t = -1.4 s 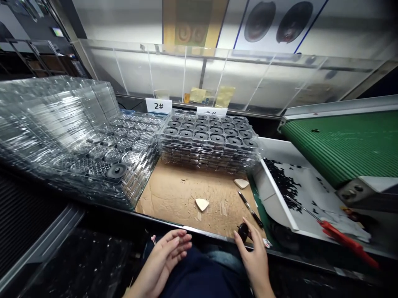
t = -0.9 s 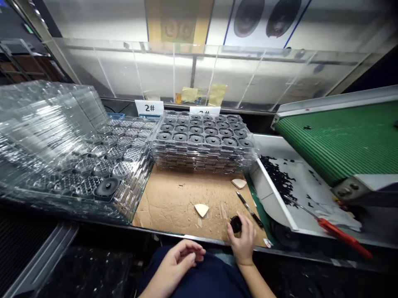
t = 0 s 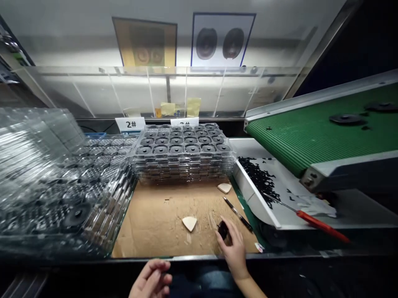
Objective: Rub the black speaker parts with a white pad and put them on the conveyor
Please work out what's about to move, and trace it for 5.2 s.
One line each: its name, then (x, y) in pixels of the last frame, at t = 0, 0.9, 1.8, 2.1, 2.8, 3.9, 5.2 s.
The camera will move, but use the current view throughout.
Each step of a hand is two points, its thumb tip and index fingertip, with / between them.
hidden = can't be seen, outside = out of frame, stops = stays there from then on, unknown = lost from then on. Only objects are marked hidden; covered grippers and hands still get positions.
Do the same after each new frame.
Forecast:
black speaker part: (223, 231) (176, 230) (157, 225) (160, 222) (166, 229) (178, 227) (179, 226)
white wedge-shaped pad: (190, 223) (190, 223) (146, 224) (150, 225) (162, 225) (199, 229) (174, 223)
right hand: (218, 231)/(221, 218) (199, 226)/(197, 213) (157, 228)/(149, 221) (162, 230)/(153, 222) (171, 219)/(162, 225) (202, 224)/(198, 224) (185, 230)/(175, 224)

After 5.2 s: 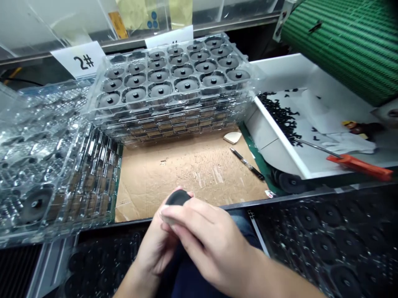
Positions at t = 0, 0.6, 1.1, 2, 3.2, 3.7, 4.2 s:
black speaker part: (178, 200) (186, 213) (176, 186) (160, 166) (145, 200) (156, 187) (164, 165)
white wedge-shaped pad: (165, 212) (197, 217) (211, 183) (200, 190) (200, 190) (200, 190) (196, 187)
left hand: (178, 212)/(177, 189) (189, 216)/(190, 188) (162, 188)/(180, 171) (146, 171)/(157, 157) (128, 213)/(144, 184) (141, 194)/(155, 173) (154, 173)/(162, 156)
right hand: (184, 223)/(166, 215) (209, 218)/(195, 228) (212, 181)/(204, 175) unknown

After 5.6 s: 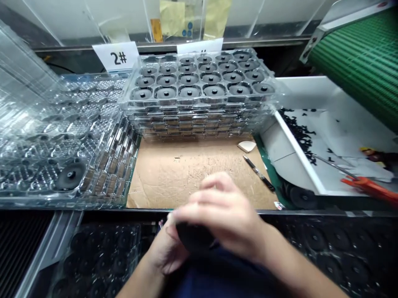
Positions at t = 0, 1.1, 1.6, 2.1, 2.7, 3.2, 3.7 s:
black speaker part: (195, 235) (193, 199) (200, 209) (200, 222) (200, 201) (194, 217) (193, 194)
white wedge-shaped pad: hidden (192, 212) (213, 202) (202, 206) (186, 211) (196, 185) (202, 169)
left hand: (195, 220)/(205, 209) (195, 205)/(193, 187) (194, 219)/(196, 191) (198, 210)/(200, 190) (193, 205)/(201, 190) (193, 217)/(198, 193) (189, 197)/(191, 180)
right hand: (198, 216)/(180, 219) (199, 211)/(184, 206) (219, 207)/(204, 204) (203, 199)/(188, 200) (211, 204)/(194, 199) (200, 198)/(184, 199) (207, 176)/(195, 174)

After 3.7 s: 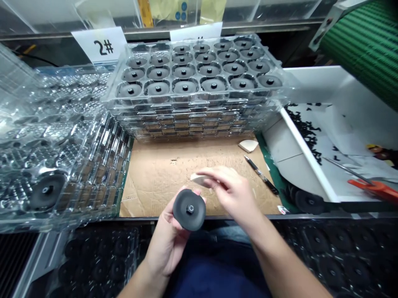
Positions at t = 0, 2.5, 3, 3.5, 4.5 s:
black speaker part: (190, 209) (179, 218) (168, 204) (176, 203) hidden
white wedge-shaped pad: (200, 180) (166, 203) (193, 199) (164, 210) (183, 223)
left hand: (186, 217)/(188, 191) (173, 221)/(186, 200) (151, 210)/(166, 187) (175, 207)/(177, 188) unknown
right hand: (206, 187)/(193, 186) (181, 206)/(165, 210) (198, 197)/(191, 196) (175, 220)/(159, 212) (199, 224)/(181, 232)

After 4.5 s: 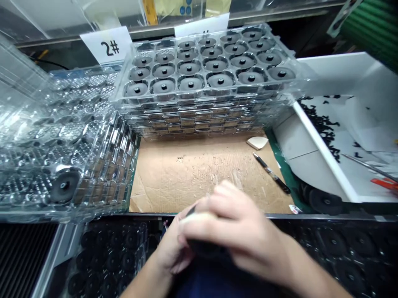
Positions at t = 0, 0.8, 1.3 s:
black speaker part: hidden (179, 206) (195, 213)
white wedge-shaped pad: (192, 219) (202, 192) (204, 194)
right hand: (206, 220)/(189, 227) (210, 198)/(199, 195) (222, 202)/(213, 200)

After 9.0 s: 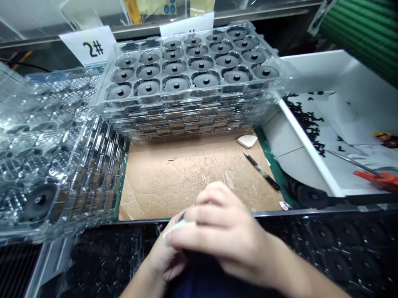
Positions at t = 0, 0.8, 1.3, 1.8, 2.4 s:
black speaker part: (182, 219) (181, 204) (175, 215) (180, 216) (185, 206)
white wedge-shaped pad: (176, 227) (213, 194) (158, 203) (160, 208) (163, 217)
left hand: (199, 227)/(205, 213) (172, 207)/(181, 188) (179, 218)/(182, 197) (179, 220)/(183, 195) (189, 217)/(192, 194)
right hand: (199, 232)/(177, 234) (214, 196)/(207, 185) (178, 216)/(163, 205) (188, 194)/(172, 197) (190, 224)/(169, 222)

